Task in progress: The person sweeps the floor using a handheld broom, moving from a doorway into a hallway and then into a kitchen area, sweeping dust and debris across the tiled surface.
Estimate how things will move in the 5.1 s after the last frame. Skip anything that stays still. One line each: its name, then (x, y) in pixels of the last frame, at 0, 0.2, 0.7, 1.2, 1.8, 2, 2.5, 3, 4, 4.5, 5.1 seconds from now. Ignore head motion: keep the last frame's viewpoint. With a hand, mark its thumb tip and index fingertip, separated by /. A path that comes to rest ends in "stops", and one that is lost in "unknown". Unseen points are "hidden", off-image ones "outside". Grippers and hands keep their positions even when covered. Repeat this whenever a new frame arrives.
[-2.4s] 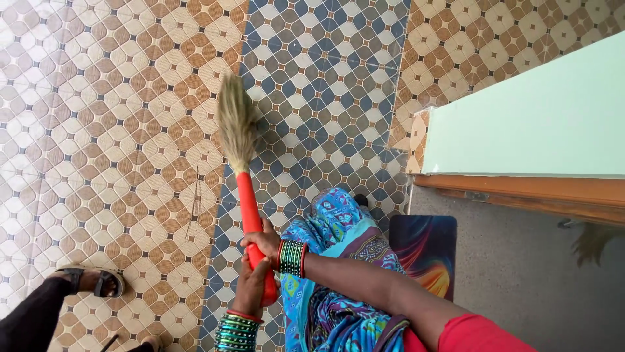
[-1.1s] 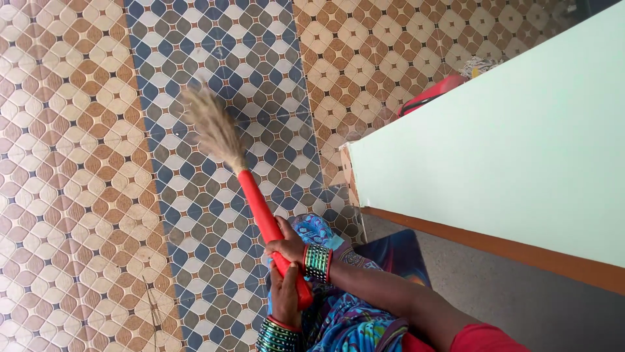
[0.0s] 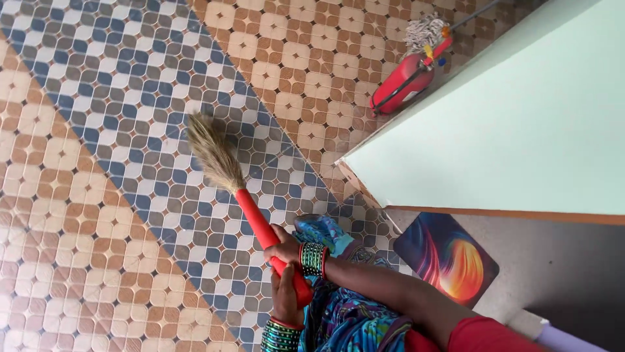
grass broom with red handle: (246, 200) (276, 173) (343, 165) (288, 122) (346, 105) (310, 107) (287, 61) (351, 72) outside outside outside
left hand: (289, 265)/(287, 256) (307, 258)/(302, 247) (340, 211)/(345, 215) (327, 183)/(325, 181) (357, 147)/(361, 151) (330, 154)/(336, 155) (324, 123)/(318, 125) (338, 108)/(342, 119) (365, 37)/(365, 45) (347, 31)/(355, 38) (376, 0)/(371, 11)
right hand: (267, 257)/(265, 230) (283, 239)/(288, 209) (326, 200)/(332, 192) (303, 175)/(300, 152) (343, 139)/(349, 129) (316, 148)/(317, 133) (301, 113)/(301, 94) (332, 97)/(346, 97) (356, 29)/(372, 24) (336, 25)/(341, 25) outside

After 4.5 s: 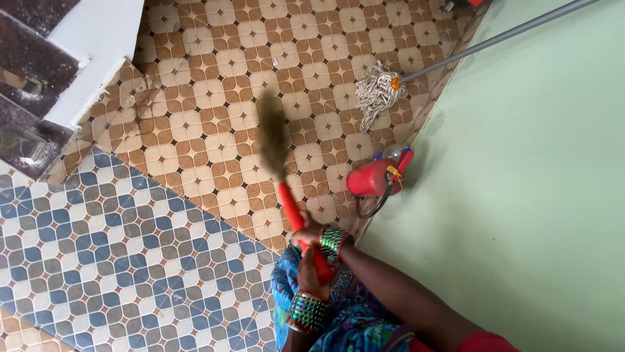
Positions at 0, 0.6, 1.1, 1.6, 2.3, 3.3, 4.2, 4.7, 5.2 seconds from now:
grass broom with red handle: (284, 191) (293, 160) (279, 169) (202, 176) (324, 143) (346, 149) (341, 89) (309, 116) (345, 63)
left hand: (309, 247)/(319, 244) (331, 237)/(328, 235) (292, 220)/(300, 224) (257, 223)/(262, 223) (316, 193)/(323, 200) (317, 192)/(314, 208) (346, 172)/(346, 175) (334, 160)/(343, 164) (369, 139)/(365, 139)
right hand: (295, 241)/(297, 216) (305, 225)/(310, 193) (279, 214)/(291, 193) (229, 224)/(229, 195) (305, 185)/(321, 168) (308, 180)/(319, 179) (330, 150)/(340, 128) (321, 161)/(320, 142) (349, 116)/(354, 97)

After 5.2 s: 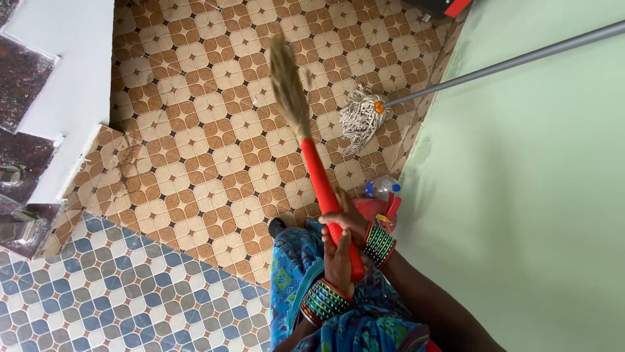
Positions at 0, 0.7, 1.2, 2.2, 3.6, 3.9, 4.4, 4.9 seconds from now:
grass broom with red handle: (311, 155) (248, 165) (269, 134) (283, 97) (156, 189) (202, 129) (276, 110) (227, 74)
left hand: (345, 234)/(342, 227) (280, 208)/(295, 206) (315, 205)/(315, 204) (333, 156)/(332, 161) (240, 180)/(249, 172) (274, 178)/(281, 175) (296, 152)/(306, 159) (287, 128)/(289, 134)
right hand: (321, 217)/(324, 188) (270, 209)/(272, 193) (286, 196)/(290, 170) (309, 148)/(307, 128) (223, 200)/(209, 180) (239, 179)/(241, 153) (280, 148)/(289, 132) (255, 119)/(257, 102)

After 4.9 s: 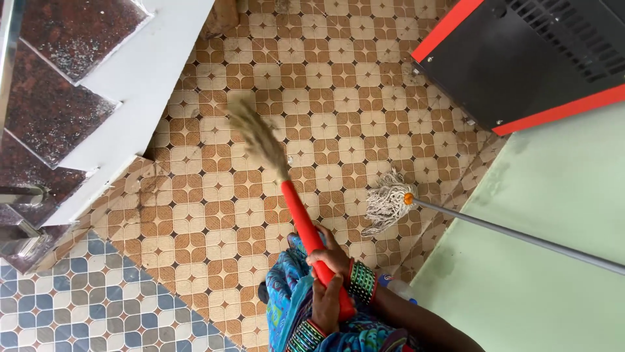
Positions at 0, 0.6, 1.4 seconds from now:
grass broom with red handle: (291, 196) (304, 149) (238, 219)
left hand: (339, 275)/(337, 274) (326, 194)/(332, 198) (330, 226)/(334, 217)
right hand: (309, 259)/(312, 226) (310, 187)/(314, 169) (298, 242)/(277, 216)

